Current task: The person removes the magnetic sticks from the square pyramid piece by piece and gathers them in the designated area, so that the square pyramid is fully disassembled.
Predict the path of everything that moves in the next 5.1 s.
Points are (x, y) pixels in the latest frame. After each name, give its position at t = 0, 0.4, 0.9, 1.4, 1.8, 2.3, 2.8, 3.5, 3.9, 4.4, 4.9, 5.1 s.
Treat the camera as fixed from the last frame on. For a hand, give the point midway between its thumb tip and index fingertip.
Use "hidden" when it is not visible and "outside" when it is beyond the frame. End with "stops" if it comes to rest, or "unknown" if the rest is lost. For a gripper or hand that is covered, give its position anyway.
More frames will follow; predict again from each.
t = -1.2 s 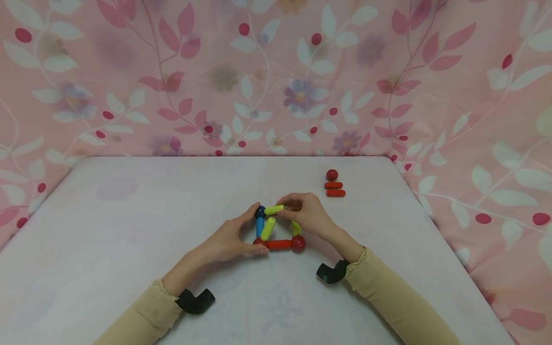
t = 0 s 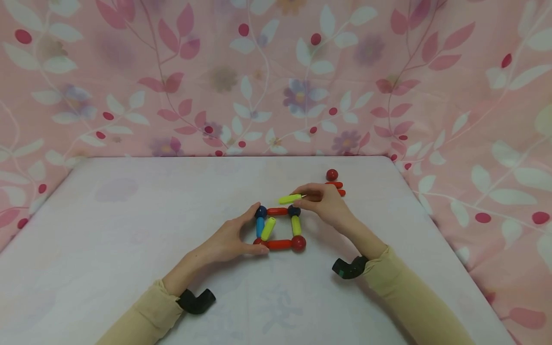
yellow magnetic stick: (290, 199) (316, 193) (332, 188) (339, 192) (341, 199) stops
right hand: (292, 199) (318, 191) (336, 186) (346, 190) (347, 197) (346, 199) (345, 199) (345, 199) (345, 200) (347, 190) (295, 196) (276, 213)

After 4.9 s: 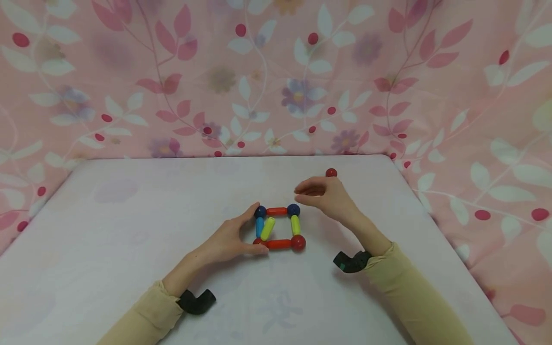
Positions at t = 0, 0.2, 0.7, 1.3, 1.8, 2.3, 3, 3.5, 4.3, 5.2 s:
yellow magnetic stick: (267, 228) (267, 228) (268, 228) (271, 229) (273, 231) (274, 233) (274, 234) (274, 234) (282, 216) (340, 203)
right hand: (294, 196) (275, 213) (267, 225) (268, 230) (271, 232) (271, 234) (271, 235) (270, 237) (281, 217) (343, 200)

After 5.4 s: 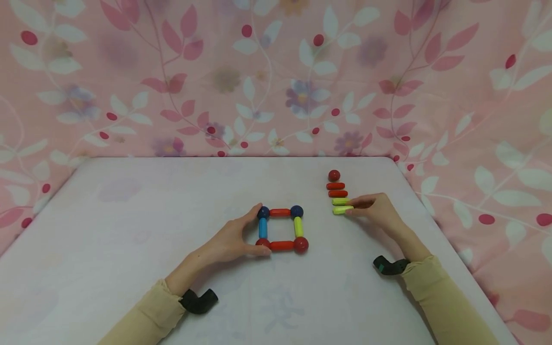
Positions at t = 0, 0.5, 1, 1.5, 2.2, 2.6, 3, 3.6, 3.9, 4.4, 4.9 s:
right hand: (346, 207) (346, 212) (346, 211) (346, 211) (348, 210) (345, 201) (311, 196) (290, 211) (289, 212) (289, 212) (294, 208)

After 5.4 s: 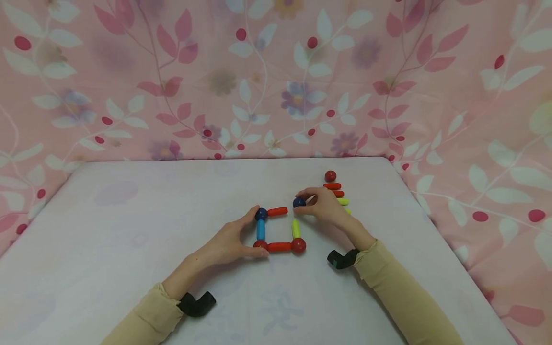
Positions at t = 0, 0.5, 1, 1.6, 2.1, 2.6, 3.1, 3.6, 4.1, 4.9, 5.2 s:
dark blue magnetic ball: (299, 203) (298, 177) stops
yellow magnetic stick: (296, 229) (296, 229) (296, 229) (296, 229) (296, 229) (296, 228) (298, 227) (303, 222) (306, 223) stops
right hand: (293, 204) (294, 177) (293, 176) (299, 179) (299, 222) (293, 230) (291, 229) (296, 225) (300, 227) stops

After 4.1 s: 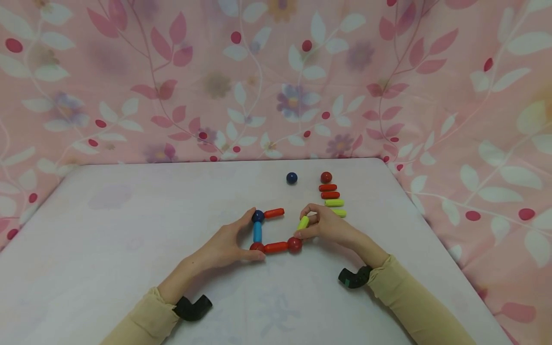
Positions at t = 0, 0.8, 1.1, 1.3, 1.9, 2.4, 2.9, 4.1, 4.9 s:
yellow magnetic stick: (303, 224) (303, 225) (304, 225) (306, 223) (343, 207) (342, 220) stops
right hand: (296, 228) (296, 231) (296, 231) (298, 227) (338, 205) (345, 219) (345, 222) (346, 222) (344, 212)

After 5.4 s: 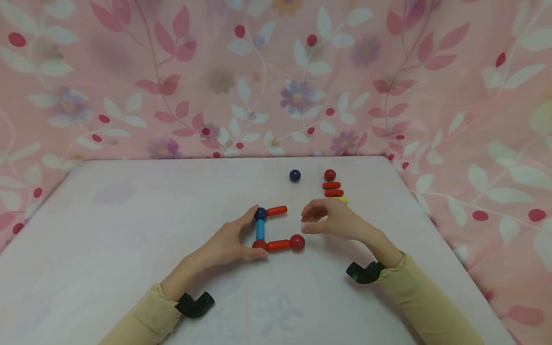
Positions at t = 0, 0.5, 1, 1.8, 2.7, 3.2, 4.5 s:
red magnetic ball: (297, 241) (298, 241) (297, 239) (298, 239) (303, 234) (304, 226) (297, 187)
right hand: (302, 225) (290, 246) (289, 244) (289, 245) (294, 240) (298, 229) (294, 186)

